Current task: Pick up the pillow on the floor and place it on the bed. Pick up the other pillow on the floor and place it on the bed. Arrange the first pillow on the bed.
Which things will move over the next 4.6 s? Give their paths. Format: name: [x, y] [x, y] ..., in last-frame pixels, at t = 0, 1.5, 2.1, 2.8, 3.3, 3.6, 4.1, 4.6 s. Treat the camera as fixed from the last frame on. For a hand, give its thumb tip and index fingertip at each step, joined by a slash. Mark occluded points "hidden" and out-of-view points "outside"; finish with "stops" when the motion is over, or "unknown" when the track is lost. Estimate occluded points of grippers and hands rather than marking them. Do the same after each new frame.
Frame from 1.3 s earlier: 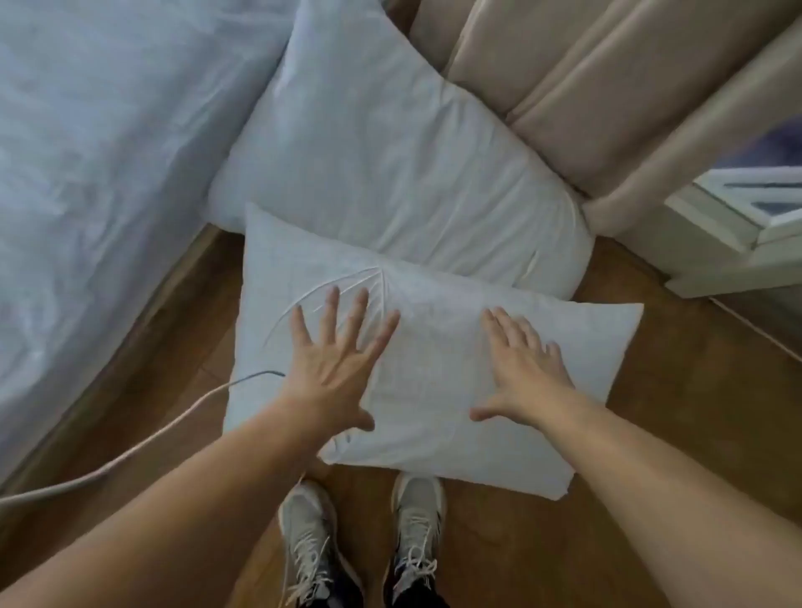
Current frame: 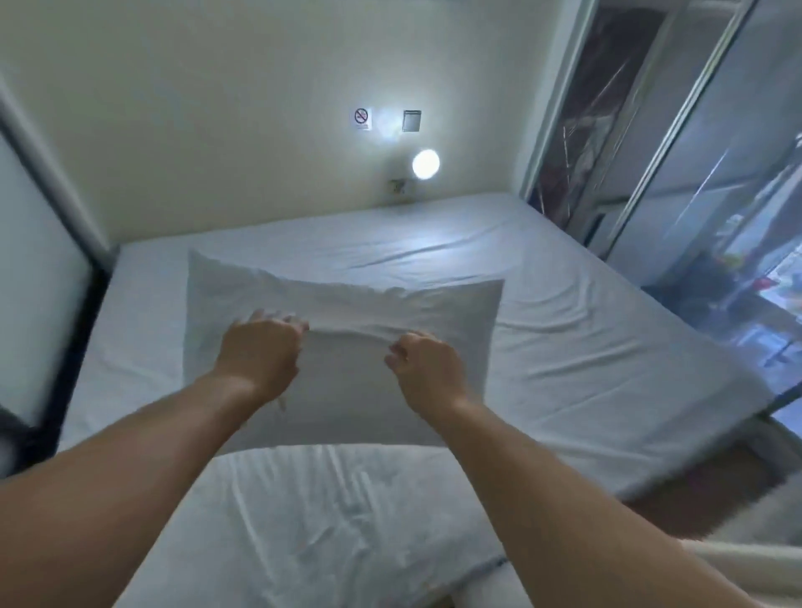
white pillow: [341, 357] hidden [312, 357] stops
white pillow: hidden outside [399, 321] [291, 264] [306, 293] [306, 293] [295, 287] [299, 283]
left hand: [291, 344]/[302, 328] outside/[587, 605] [359, 267]/[354, 256] [225, 227]/[217, 210] [251, 239]/[248, 236] [254, 266]/[252, 255] [270, 299]/[264, 274] [272, 285]/[278, 281]
right hand: [389, 353]/[392, 352] outside [422, 283]/[431, 274] [299, 224]/[310, 221] [311, 234]/[317, 234] [279, 246]/[288, 245] [288, 273]/[313, 276] [322, 280]/[339, 300]

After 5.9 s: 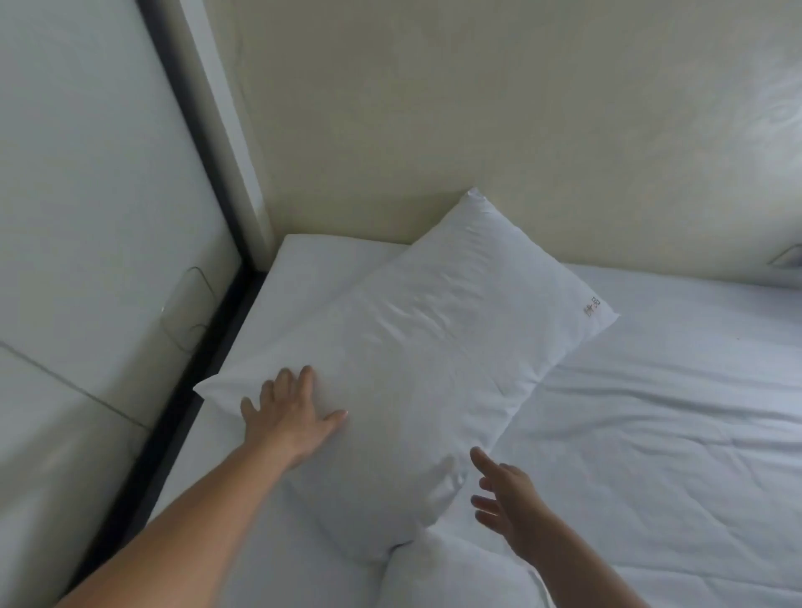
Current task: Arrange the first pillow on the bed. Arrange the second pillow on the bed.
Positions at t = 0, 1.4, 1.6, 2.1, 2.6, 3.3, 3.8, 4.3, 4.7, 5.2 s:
white pillow: [461, 577] [461, 577] [461, 577] [461, 577] [461, 577] [461, 577] outside outside outside outside
white pillow: [407, 370] [331, 383] [322, 393] [318, 408] [327, 415] stops
left hand: [348, 408]/[308, 366] [214, 425]/[177, 445] [209, 441]/[153, 434] [252, 526]/[241, 479] outside outside outside outside unknown
right hand: [468, 453]/[479, 471] [388, 450]/[399, 487] [395, 470]/[426, 465] [405, 562]/[430, 501] outside outside outside unknown

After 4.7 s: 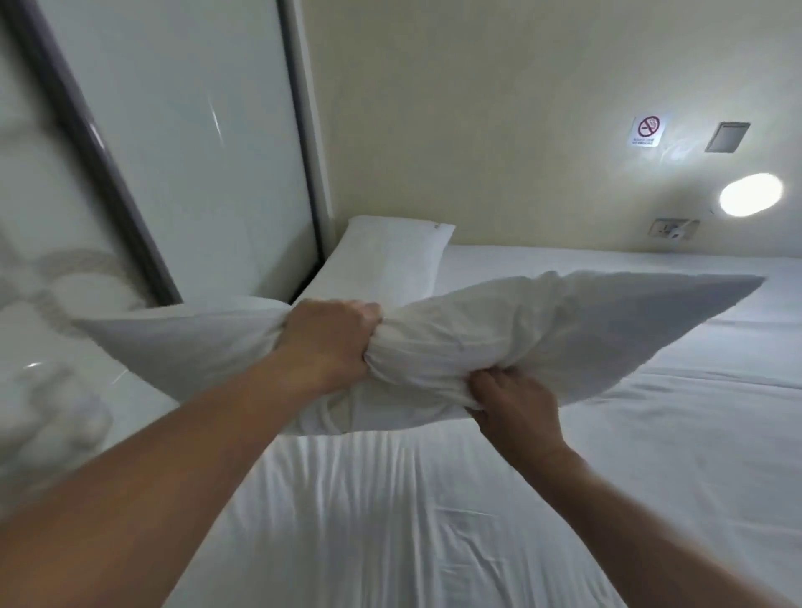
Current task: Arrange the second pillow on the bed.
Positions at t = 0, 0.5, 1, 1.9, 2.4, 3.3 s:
white pillow: [420, 351] [414, 491] [398, 505] [353, 485] [346, 496] [323, 512]
left hand: [367, 348]/[373, 331] [323, 518]/[311, 471] [299, 563]/[294, 461] [272, 473]/[221, 497] [243, 461]/[221, 470] [168, 593]/[114, 601]
right hand: [473, 422]/[486, 399] [429, 464]/[442, 441] [384, 464]/[374, 396] [374, 462]/[385, 479] [354, 459]/[403, 465] [336, 525]/[394, 539]

